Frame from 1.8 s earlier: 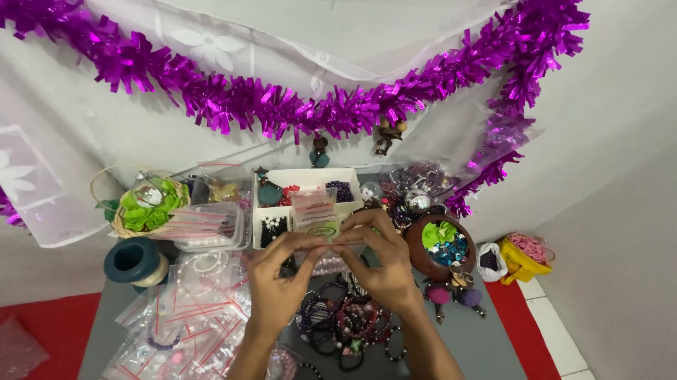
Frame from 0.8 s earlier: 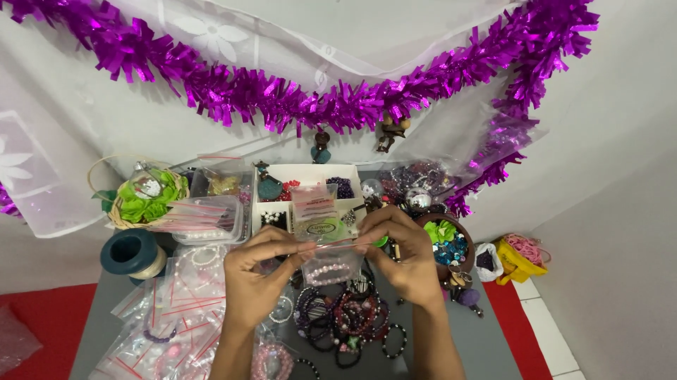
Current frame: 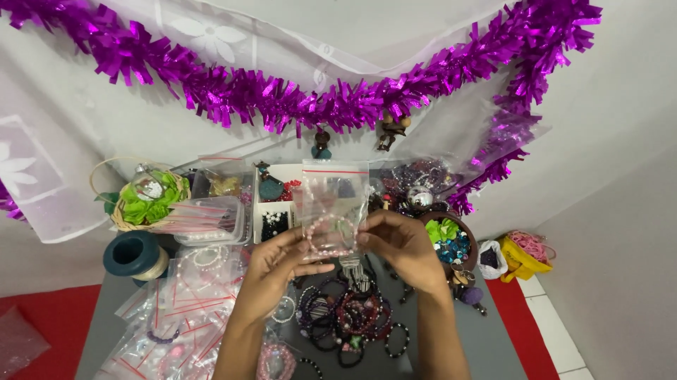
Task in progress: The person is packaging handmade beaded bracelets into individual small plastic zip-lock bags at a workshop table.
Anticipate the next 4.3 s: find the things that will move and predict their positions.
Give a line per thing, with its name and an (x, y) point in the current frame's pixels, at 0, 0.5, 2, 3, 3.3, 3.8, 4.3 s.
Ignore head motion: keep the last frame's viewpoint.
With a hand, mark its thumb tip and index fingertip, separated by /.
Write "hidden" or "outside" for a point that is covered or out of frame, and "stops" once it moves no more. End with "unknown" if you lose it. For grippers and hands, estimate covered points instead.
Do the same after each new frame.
zip bag with pale pink bead bracelet: (333, 213) (327, 209) (329, 256) (211, 260) (201, 263) (216, 266) (199, 275)
left hand: (308, 247)/(322, 227) (313, 247)/(319, 220) (309, 257)/(311, 246) (218, 241)/(208, 233) (203, 245)/(190, 240) (227, 258)/(226, 247) (288, 246)/(275, 231)
right hand: (360, 240)/(359, 236) (357, 243)/(353, 218) (344, 239)/(339, 238) (342, 239)/(343, 230) (343, 239)/(343, 231) (341, 246)/(341, 243) (333, 229)/(331, 228)

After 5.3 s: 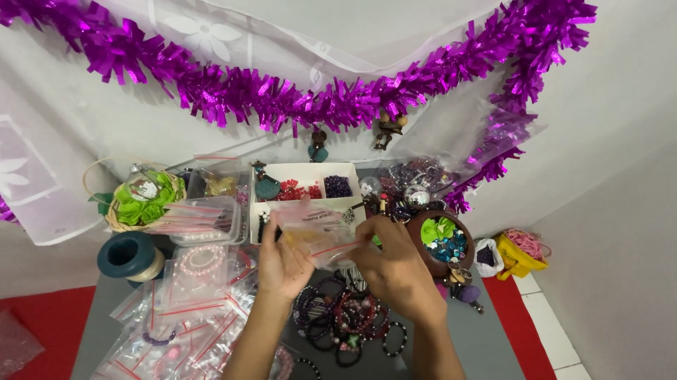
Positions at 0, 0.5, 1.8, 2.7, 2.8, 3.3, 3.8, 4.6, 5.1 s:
labelled pack of small zip bags: (315, 232) (324, 237) (313, 236) (315, 200) (317, 211) stops
small clear zip bag with red seal: hidden hidden (400, 320) (352, 262) (352, 267) (347, 256) (335, 249) (324, 250) (323, 258)
left hand: (273, 213)/(303, 206) (289, 224)/(315, 205) (266, 212)/(294, 204) (232, 219)/(255, 215) (233, 219)/(256, 213) (303, 227)/(305, 207) (323, 248)/(318, 242) (306, 234)/(300, 233) (308, 235)/(294, 229)
right hand: (357, 251)/(354, 261) (373, 258)/(376, 258) (407, 287)/(379, 287) (342, 225)/(326, 206) (341, 238)/(325, 221) (352, 208)/(350, 231) (338, 224)/(351, 211) (334, 246)/(334, 232) (315, 267)/(324, 257)

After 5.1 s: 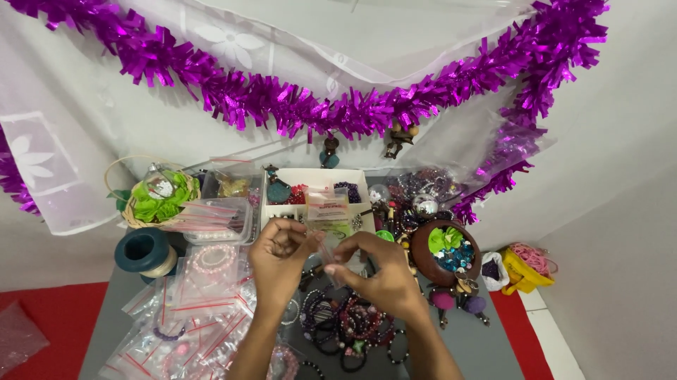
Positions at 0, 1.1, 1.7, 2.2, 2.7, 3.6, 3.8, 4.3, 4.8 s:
small clear zip bag with red seal: (334, 261) (325, 242) (335, 236) (337, 237) (328, 254) (320, 245) (319, 243) (314, 245) (313, 244)
red bead bracelet: hidden hidden hidden hidden (364, 317) (357, 308) (361, 293) (371, 259) (365, 287)
left hand: (321, 237)/(307, 231) (321, 253)/(311, 262) (308, 245)/(311, 242) (319, 247)/(285, 199) (345, 272)/(330, 228) (330, 264)/(312, 221) (328, 264)/(311, 220) (325, 270)/(308, 222) (323, 267)/(308, 217)
right hand: (328, 269)/(336, 259) (339, 248)/(329, 246) (361, 245)/(355, 222) (360, 258)/(352, 227) (363, 251)/(352, 244) (353, 315)/(356, 306) (365, 292)/(362, 289) (388, 248)/(372, 239) (365, 288)/(357, 286)

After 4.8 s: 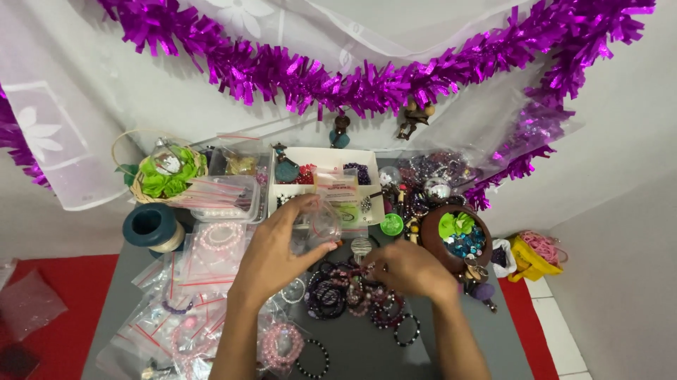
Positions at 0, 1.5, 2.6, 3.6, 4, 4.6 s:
small clear zip bag with red seal: (320, 226) (320, 228) (318, 235) (317, 235) (322, 237) (334, 236)
black bead bracelet with green charm: hidden hidden hidden (375, 252) (367, 219) (341, 223)
left hand: (330, 249)/(315, 198) (330, 251)/(317, 200) (331, 259)/(317, 204) (329, 258)/(319, 206) (331, 265)/(320, 212) (347, 259)/(334, 204)
right hand: (372, 271)/(364, 269) (357, 268)/(354, 263) (373, 236)/(365, 233) (362, 257)/(363, 253) (380, 221)/(381, 205) (350, 223)/(351, 213)

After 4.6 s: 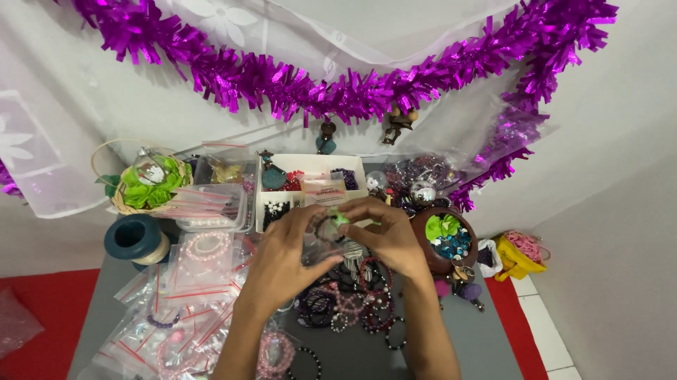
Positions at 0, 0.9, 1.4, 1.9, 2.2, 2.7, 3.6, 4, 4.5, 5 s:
small clear zip bag with red seal: (324, 241) (339, 252) (339, 238) (330, 228) (330, 228) (336, 232) (343, 244) (337, 239) (336, 252) (333, 260)
black bead bracelet with green charm: (330, 227) (346, 258) (339, 266) (332, 254) (334, 253) (342, 256) (348, 266) (340, 252) (340, 272) (338, 274)
left hand: (337, 263)/(323, 208) (321, 253)/(333, 245) (342, 267)/(349, 256) (333, 253)/(336, 240) (337, 251)/(340, 242) (348, 253)/(334, 263) (355, 267)/(349, 270) (360, 256)/(353, 228) (328, 235)/(329, 231) (322, 242)/(323, 243)
right hand: (340, 227)/(340, 217) (354, 233)/(352, 224) (352, 214)/(351, 204) (359, 202)/(358, 206) (356, 203)/(354, 207) (356, 199)/(357, 209) (343, 217)/(347, 210) (350, 223)/(353, 221) (341, 234)/(338, 233) (337, 245)/(340, 241)

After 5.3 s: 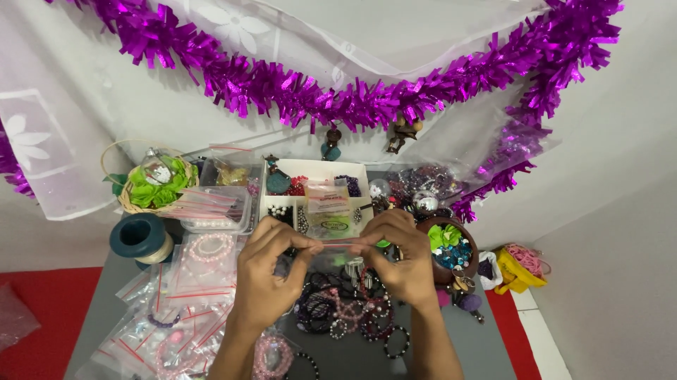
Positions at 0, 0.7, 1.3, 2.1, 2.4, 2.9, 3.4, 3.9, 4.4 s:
small clear zip bag with red seal: (337, 262) (334, 240) (337, 256) (340, 258) (332, 236) (271, 260) (201, 258) (207, 252) (207, 252)
black bead bracelet with green charm: (334, 269) (324, 251) (323, 258) (321, 267) (303, 266) (272, 264) (244, 256) (219, 249) (219, 249)
left hand: (316, 247)/(315, 246) (346, 251)/(334, 224) (331, 243)/(331, 241) (321, 246)/(324, 238) (325, 248)/(309, 242) (281, 251)/(281, 245) (191, 247)/(204, 248) (155, 285)/(176, 249) (288, 261)/(285, 236)
right hand: (352, 246)/(358, 248) (350, 229)/(338, 223) (345, 239)/(344, 240) (360, 248)/(368, 245) (354, 232)/(364, 240) (356, 250)/(344, 251) (388, 229)/(380, 238) (367, 263)/(356, 249) (351, 248)/(340, 234)

